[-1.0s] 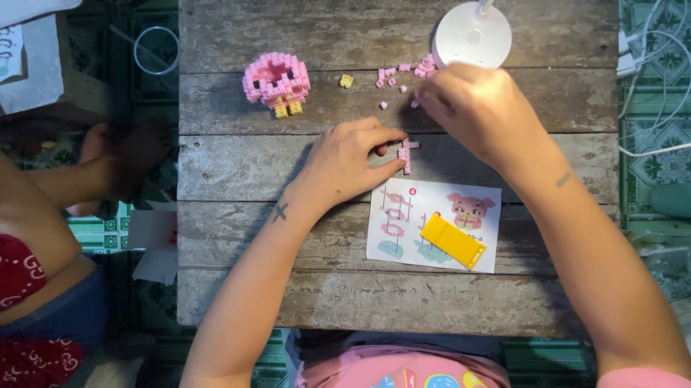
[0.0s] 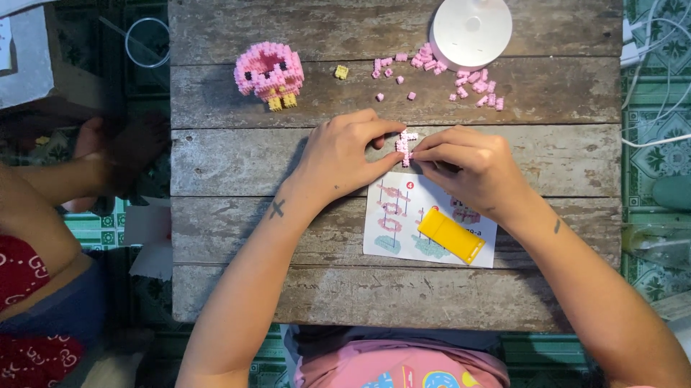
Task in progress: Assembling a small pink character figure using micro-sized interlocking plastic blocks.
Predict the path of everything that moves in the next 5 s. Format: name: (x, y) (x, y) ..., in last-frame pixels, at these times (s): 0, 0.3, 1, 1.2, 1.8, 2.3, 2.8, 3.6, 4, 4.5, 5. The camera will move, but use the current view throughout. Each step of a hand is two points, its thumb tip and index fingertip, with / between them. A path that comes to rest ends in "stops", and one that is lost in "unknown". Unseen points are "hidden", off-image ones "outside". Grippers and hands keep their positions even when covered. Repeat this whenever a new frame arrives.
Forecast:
tiny pink block: hidden hidden hidden hidden hidden hidden (460, 110) (444, 133) (422, 150) hidden hidden
left hand: (395, 156)/(400, 129) (397, 156)/(400, 129) (397, 160)/(397, 135) (400, 166)/(381, 144) (400, 163)/(397, 138) (400, 160)/(395, 137) (399, 163)/(395, 136) (401, 165)/(403, 143) (405, 162)/(405, 152) (406, 161)/(407, 151) (402, 157)/(407, 146)
right hand: (420, 163)/(417, 159) (418, 160)/(416, 161) (428, 158)/(420, 157) (456, 135)/(453, 134) (457, 103)/(455, 88) (469, 101)/(460, 97) (467, 115)/(467, 112) (453, 141)/(448, 139) (433, 151)/(427, 150) (433, 154)/(426, 151) (463, 130)/(458, 123)

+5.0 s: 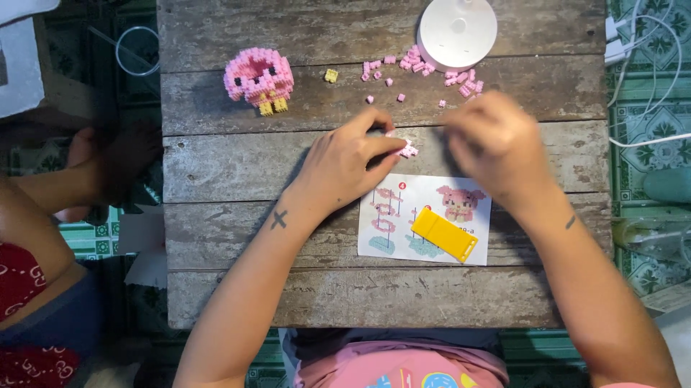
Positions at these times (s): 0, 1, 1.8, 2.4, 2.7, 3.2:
tiny pink block: hidden (439, 133) (415, 137) stops
left hand: (393, 158)/(398, 148) (386, 148)/(396, 135) stops
right hand: (452, 130)/(447, 123) (444, 132)/(434, 126) (431, 139)/(422, 141) (431, 141)/(420, 142) stops

